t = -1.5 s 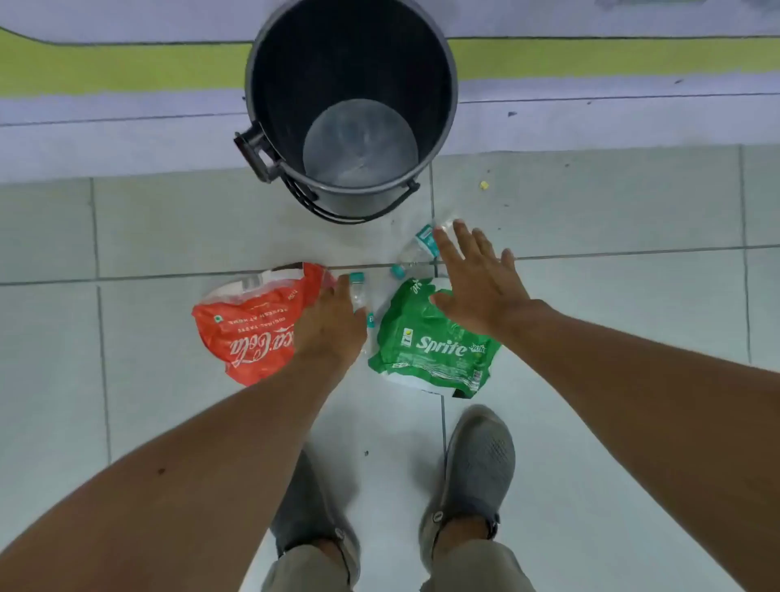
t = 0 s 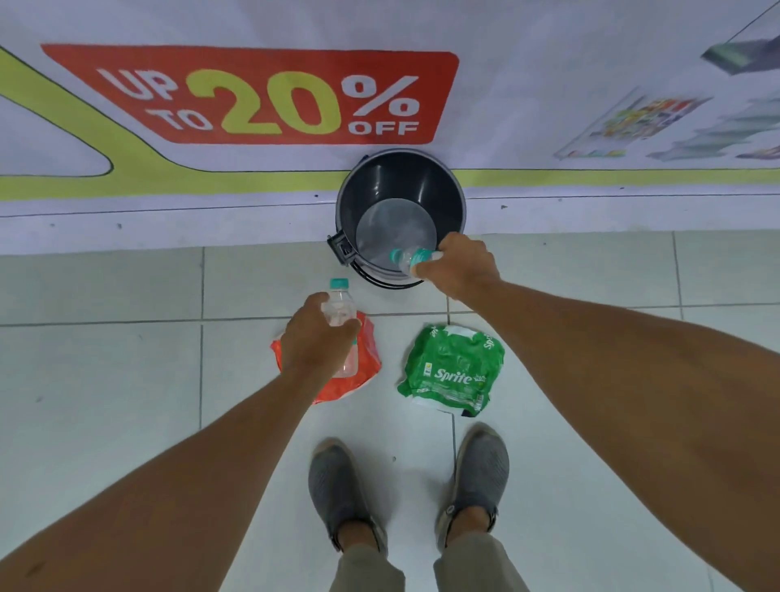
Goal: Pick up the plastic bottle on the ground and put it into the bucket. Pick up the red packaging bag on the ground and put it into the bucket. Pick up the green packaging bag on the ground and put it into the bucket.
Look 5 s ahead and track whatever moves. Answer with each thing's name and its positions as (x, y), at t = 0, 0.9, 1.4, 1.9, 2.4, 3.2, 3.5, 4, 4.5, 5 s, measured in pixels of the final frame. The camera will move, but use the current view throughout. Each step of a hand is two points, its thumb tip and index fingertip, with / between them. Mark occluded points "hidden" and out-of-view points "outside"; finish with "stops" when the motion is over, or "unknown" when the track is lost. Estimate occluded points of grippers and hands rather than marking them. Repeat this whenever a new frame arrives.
clear plastic bottle with teal label: (419, 259) (414, 223) stops
clear plastic bottle with teal label: (341, 325) (373, 286) (393, 222) (396, 205) stops
red Coca-Cola packaging bag: (331, 360) (331, 360) (331, 360) (331, 360) (325, 358) (340, 300) (363, 249) (385, 224) (394, 237) (394, 237)
left hand: (352, 320)/(325, 296) (390, 267)/(367, 263) (403, 222)/(386, 224) (329, 346)/(315, 345) (309, 374)/(286, 372) (317, 320)/(297, 314) (356, 252)/(338, 255) (380, 248)/(395, 238) (394, 358)/(409, 347) (424, 370)/(418, 358)
right hand: (413, 267)/(440, 254) (465, 310)/(481, 276) (471, 316)/(486, 288) (426, 353)/(431, 330) (356, 369)/(375, 357) (412, 307)/(406, 281) (437, 273)/(445, 228) (418, 291)/(413, 246) (487, 372)/(494, 343) (473, 383)/(490, 371)

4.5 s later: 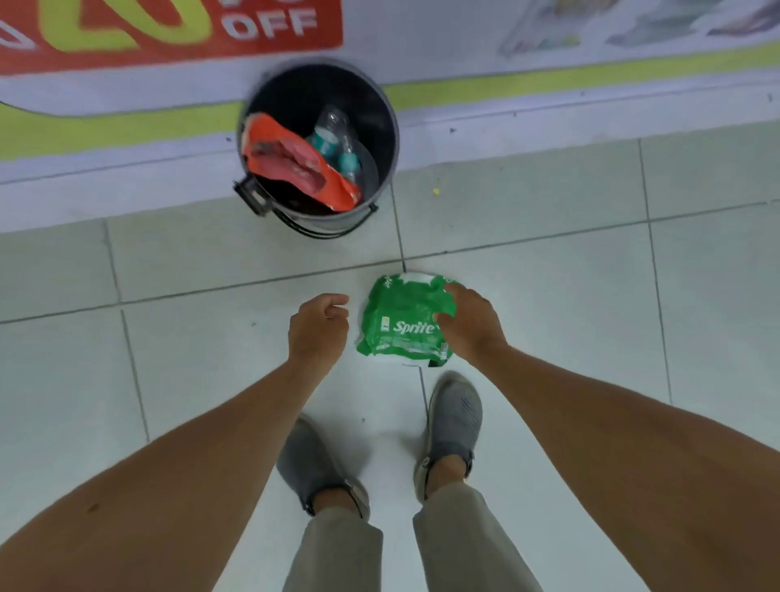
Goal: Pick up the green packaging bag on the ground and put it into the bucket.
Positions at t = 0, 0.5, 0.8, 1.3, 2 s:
green Sprite packaging bag: (408, 320) (414, 322) (420, 304) (304, 133) (298, 115)
left hand: (334, 317)/(351, 302) (380, 325)/(373, 313) (381, 323)/(359, 298) (253, 118)/(222, 124) (258, 135)/(268, 93)
right hand: (442, 318)/(449, 286) (435, 332)/(452, 316) (455, 317)/(474, 289) (367, 182)/(396, 119) (337, 154)/(338, 141)

